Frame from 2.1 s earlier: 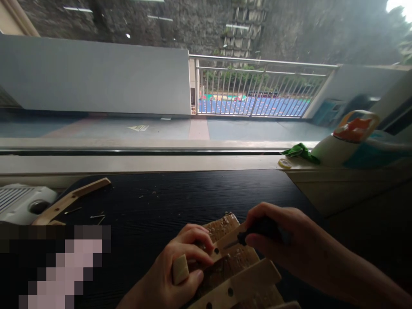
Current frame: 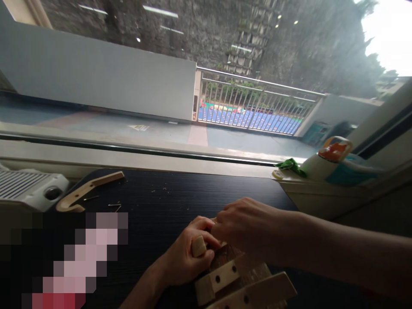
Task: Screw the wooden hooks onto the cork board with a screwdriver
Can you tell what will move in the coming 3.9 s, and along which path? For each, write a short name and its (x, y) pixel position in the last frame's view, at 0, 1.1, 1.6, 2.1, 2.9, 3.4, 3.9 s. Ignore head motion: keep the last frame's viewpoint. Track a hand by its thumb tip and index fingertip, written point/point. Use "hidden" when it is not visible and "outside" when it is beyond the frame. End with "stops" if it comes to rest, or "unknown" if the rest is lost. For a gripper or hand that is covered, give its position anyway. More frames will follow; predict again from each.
black-handled screwdriver: hidden (230, 233) hidden hidden hidden (231, 230) (222, 265)
wooden hook: (205, 244) (216, 242) (220, 240) stops
right hand: (229, 243)/(229, 250) (234, 234)/(238, 230) (237, 242)/(235, 239) (237, 242)/(229, 240) (235, 239)/(232, 244) (236, 232)/(234, 224) (241, 278)/(232, 270)

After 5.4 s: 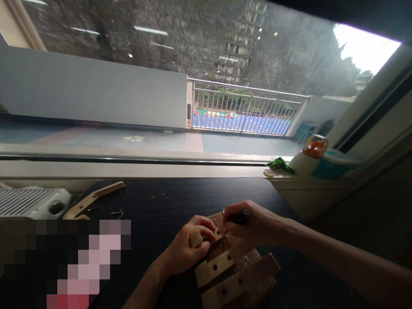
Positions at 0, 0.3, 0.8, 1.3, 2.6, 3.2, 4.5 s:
black-handled screwdriver: (238, 219) (231, 217) (230, 214) hidden (220, 226) (222, 220) (222, 223)
wooden hook: (218, 232) (218, 232) (217, 232) (202, 236) (216, 231) stops
right hand: (229, 226)/(227, 231) (224, 225)/(223, 228) (224, 224)/(222, 217) (227, 232)/(229, 235) (229, 224)/(226, 228) (222, 222)/(222, 219) (225, 224)/(228, 224)

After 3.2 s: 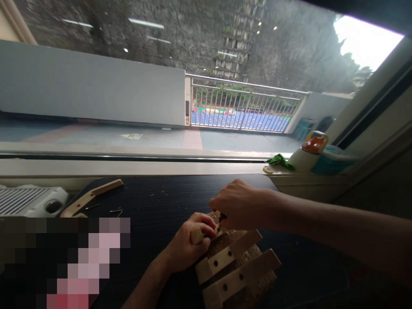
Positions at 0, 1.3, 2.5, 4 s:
black-handled screwdriver: (222, 217) (222, 221) (219, 227) (224, 218)
left hand: (209, 241)/(219, 242) (211, 241)/(219, 242) (212, 239)/(219, 241) (204, 250)/(205, 236)

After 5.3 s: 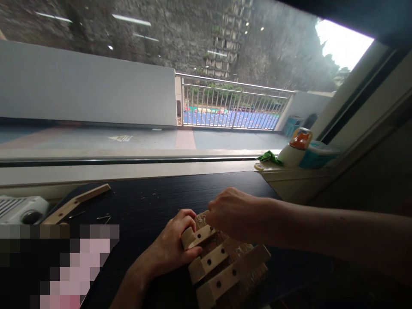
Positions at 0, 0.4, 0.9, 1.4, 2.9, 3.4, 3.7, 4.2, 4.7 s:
right hand: (223, 224)/(225, 229) (219, 216)/(224, 218) (222, 225)/(219, 226) (223, 222)/(219, 219) (222, 225)/(220, 222) (218, 222)/(223, 222) (225, 222)/(221, 219) (217, 221)/(220, 217) (221, 222)/(221, 221)

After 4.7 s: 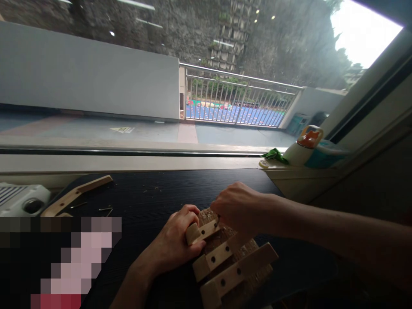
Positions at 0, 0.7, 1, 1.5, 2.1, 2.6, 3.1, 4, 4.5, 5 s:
black-handled screwdriver: (219, 219) (219, 220) (237, 196) (237, 200) (237, 202) (236, 197) (235, 188) (236, 195) (242, 215) (224, 223)
wooden hook: (209, 229) (209, 229) (210, 230) (209, 229) (209, 230) (210, 229) (213, 228) (210, 210) (197, 211) (197, 212)
left hand: (199, 243)/(199, 234) (199, 243)/(201, 233) (199, 244)/(200, 234) (198, 249)/(208, 219) (195, 253)/(207, 219) (199, 245)/(204, 231) (204, 243)/(207, 225) (211, 224)/(210, 221) (200, 224)/(199, 220) (197, 225)/(197, 228)
right hand: (227, 221)/(227, 221) (228, 221)/(225, 221) (231, 199)/(243, 207) (234, 207)/(232, 209) (236, 205)/(234, 210) (234, 204)/(229, 209) (233, 194)/(228, 205) (231, 202)/(229, 206) (245, 216)/(237, 220) (236, 223)/(240, 233)

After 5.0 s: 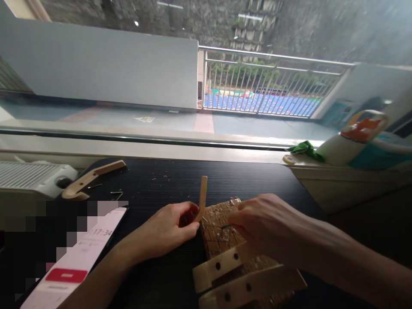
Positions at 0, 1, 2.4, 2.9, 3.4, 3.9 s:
black-handled screwdriver: (232, 225) (264, 189) (253, 186) (272, 203) (239, 197) (238, 189)
wooden hook: (202, 208) (220, 198) (235, 196) (229, 195) (235, 184) (236, 192)
left hand: (200, 223)/(201, 224) (227, 215)/(223, 206) (246, 202)/(248, 195) (241, 202)/(238, 196) (233, 198)/(235, 188) (237, 200)/(233, 197)
right hand: (247, 227)/(252, 241) (274, 190)/(253, 184) (237, 193)/(237, 190) (252, 204)/(250, 203) (236, 202)/(225, 190) (238, 194)/(232, 189)

